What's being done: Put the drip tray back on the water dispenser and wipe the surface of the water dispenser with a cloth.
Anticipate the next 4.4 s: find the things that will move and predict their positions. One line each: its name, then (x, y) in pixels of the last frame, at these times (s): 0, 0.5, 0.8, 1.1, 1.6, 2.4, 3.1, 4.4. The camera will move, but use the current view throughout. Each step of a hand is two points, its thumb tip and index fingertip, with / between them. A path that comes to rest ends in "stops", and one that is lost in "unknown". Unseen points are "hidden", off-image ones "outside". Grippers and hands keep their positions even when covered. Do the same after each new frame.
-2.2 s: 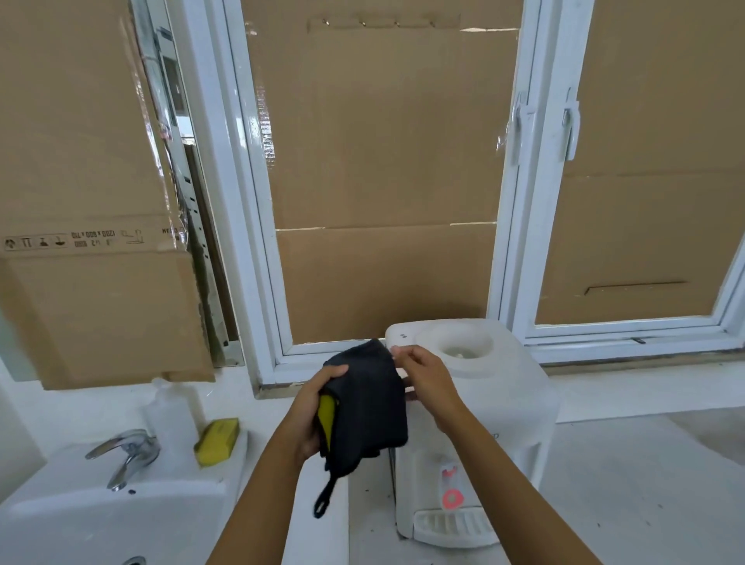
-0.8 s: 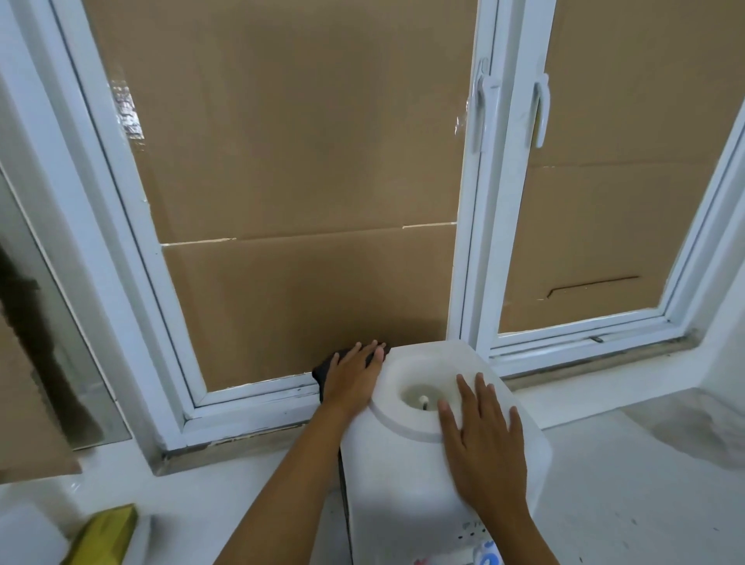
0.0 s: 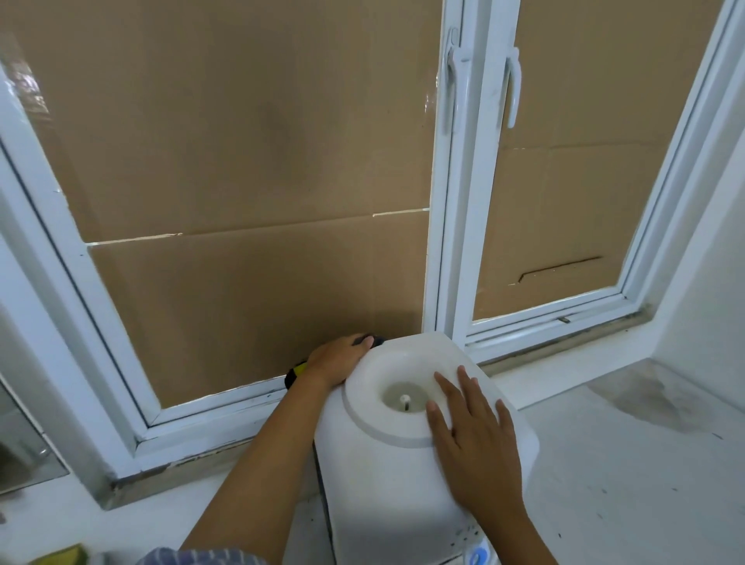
dark gray and yellow cloth: (328, 360) (315, 395) (331, 459) (332, 452) (323, 372) (335, 499) (474, 548) (479, 499)
left hand: (373, 336)/(377, 338) (338, 394)/(335, 371) (364, 465)/(354, 428) (365, 442)/(342, 411) (353, 355)/(356, 346) (362, 458)/(337, 433) (509, 489)/(446, 497) (539, 463)/(509, 435)
right hand: (437, 405)/(441, 372) (438, 409)/(441, 376) (443, 415)/(444, 378) (439, 410)/(441, 376) (438, 410)/(441, 377) (453, 400)/(447, 374) (511, 390)/(470, 382) (540, 365)/(495, 373)

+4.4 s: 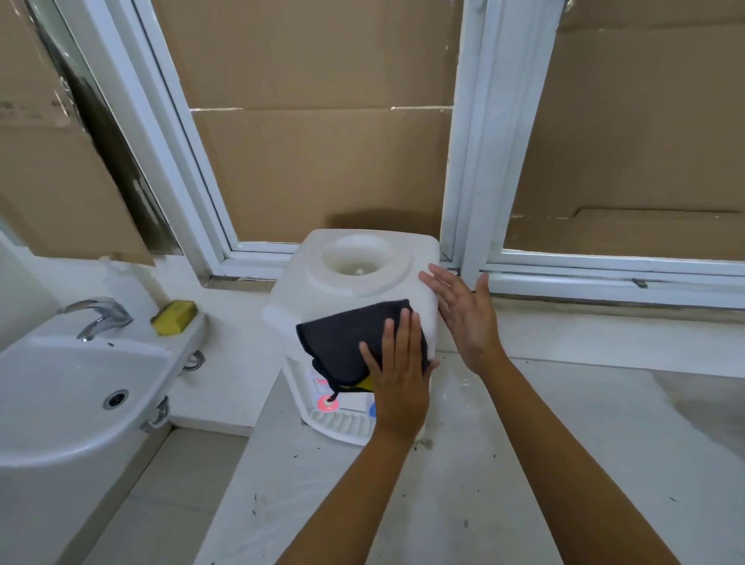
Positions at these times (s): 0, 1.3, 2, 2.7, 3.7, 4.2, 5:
dark gray and yellow cloth: (359, 345) (446, 466) (507, 366) (386, 313) (529, 386) (396, 313) (420, 310)
left hand: (433, 353)/(406, 315) (442, 405)/(450, 417) (370, 228)/(394, 237) (329, 224)/(349, 232) (458, 359)/(465, 340) (357, 232)/(371, 231) (395, 228)/(410, 239)
right hand: (475, 276)/(432, 271) (503, 366)/(472, 374) (528, 319)/(510, 333) (377, 341)/(370, 301) (542, 359)/(527, 372) (383, 334)/(377, 298) (404, 310)/(420, 291)

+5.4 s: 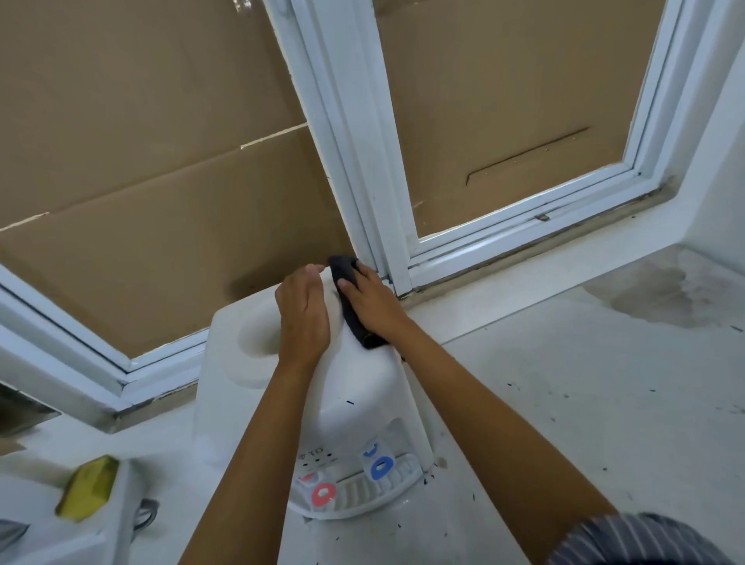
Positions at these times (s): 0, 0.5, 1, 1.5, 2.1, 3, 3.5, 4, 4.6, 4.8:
dark gray and yellow cloth: (353, 303) (362, 365) (436, 403) (348, 405) (353, 424) (415, 410) (418, 428) (377, 300) (396, 352) (401, 309)
left hand: (306, 271)/(326, 269) (258, 278)/(303, 267) (258, 275)/(308, 275) (277, 272)/(324, 277) (278, 271)/(326, 279) (360, 297)/(346, 269) (358, 293)/(336, 270) (347, 290)/(334, 266) (350, 284)/(337, 267) (323, 273)/(329, 257)
right hand: (341, 279)/(348, 262) (333, 372)/(342, 348) (448, 429)/(435, 400) (344, 428)/(342, 392) (324, 448)/(341, 413) (416, 380)/(407, 382) (424, 401)/(414, 403) (373, 301)/(373, 279) (397, 333)/(388, 332) (398, 308)/(389, 292)

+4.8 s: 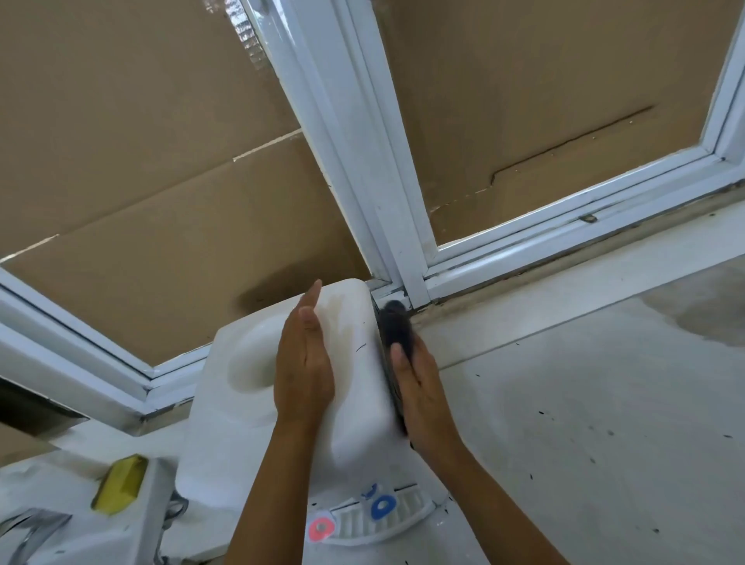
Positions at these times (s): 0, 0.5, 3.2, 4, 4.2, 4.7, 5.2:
dark gray and yellow cloth: (396, 344) (341, 283) (221, 486) outside outside outside (143, 481)
left hand: (303, 305)/(318, 282) (291, 302)/(317, 281) (49, 465)/(133, 425) outside/(100, 527) outside/(64, 548) outside/(99, 548) (126, 479)/(161, 452)
right hand: (389, 344)/(385, 322) (341, 284)/(342, 275) (218, 510)/(183, 480) outside outside (65, 519)/(81, 509) (195, 412)/(191, 399)

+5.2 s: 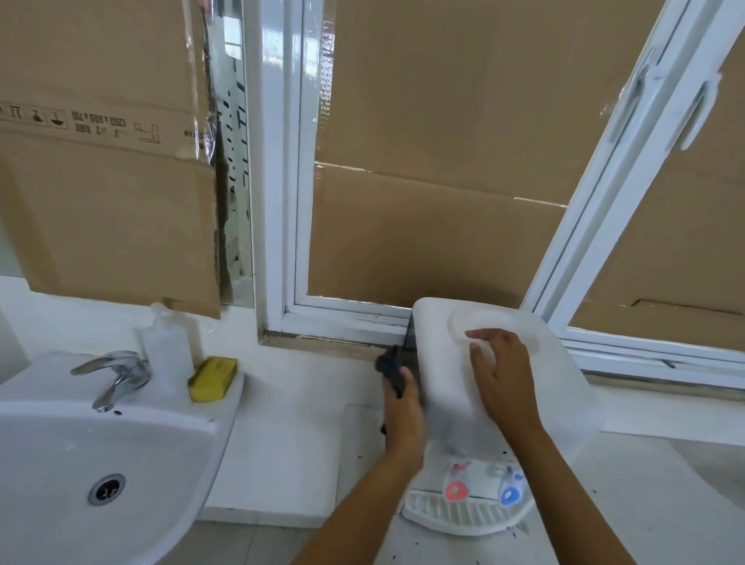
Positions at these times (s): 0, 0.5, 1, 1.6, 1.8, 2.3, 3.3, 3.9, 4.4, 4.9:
dark gray and yellow cloth: (393, 375) (412, 330) (417, 330) (425, 314) (423, 326) (406, 337) (398, 415) (400, 412) (405, 327) (397, 392)
left hand: (406, 365)/(398, 361) (427, 314)/(427, 325) (437, 320)/(426, 318) (440, 310)/(442, 299) (438, 329)/(435, 309) (415, 319)/(427, 332) (401, 411)/(406, 415) (401, 396)/(409, 404) (412, 305)/(418, 313) (403, 383)/(411, 395)
right hand: (476, 344)/(471, 334) (462, 354)/(456, 336) (458, 357)/(453, 340) (458, 355)/(454, 340) (464, 346)/(458, 341) (464, 349)/(456, 341) (465, 347)/(460, 339) (465, 352)/(457, 340) (463, 354)/(456, 341) (456, 353)/(457, 342)

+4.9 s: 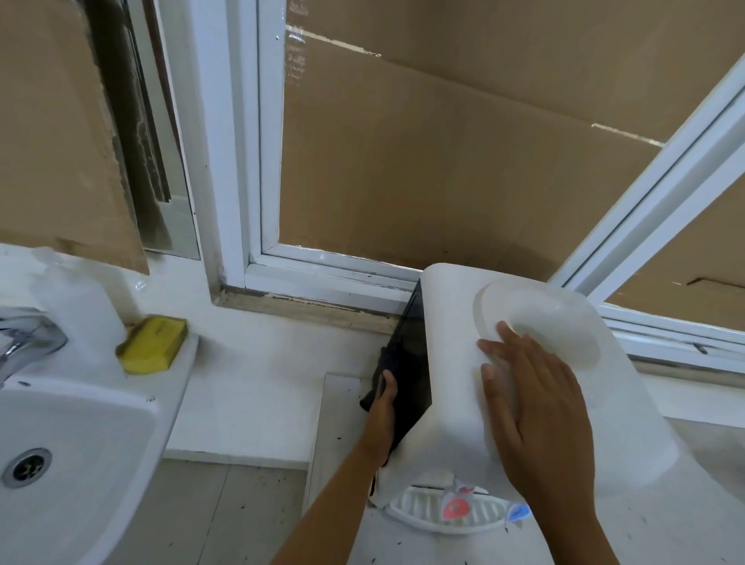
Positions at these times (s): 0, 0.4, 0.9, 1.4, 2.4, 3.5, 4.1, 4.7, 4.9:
dark gray and yellow cloth: (389, 375) (422, 286) (380, 414) (402, 455) (518, 464) (624, 462) (659, 434) outside outside
left hand: (399, 369)/(405, 375) (428, 277)/(429, 275) (381, 401)/(404, 407) (391, 413)/(423, 418) (614, 443)/(543, 401) (671, 484)/(659, 430) outside/(699, 440) outside (687, 389)/(661, 408)
right hand: (492, 366)/(489, 343) (493, 367)/(491, 339) (513, 366)/(503, 330) (683, 410)/(636, 371) outside outside outside outside outside

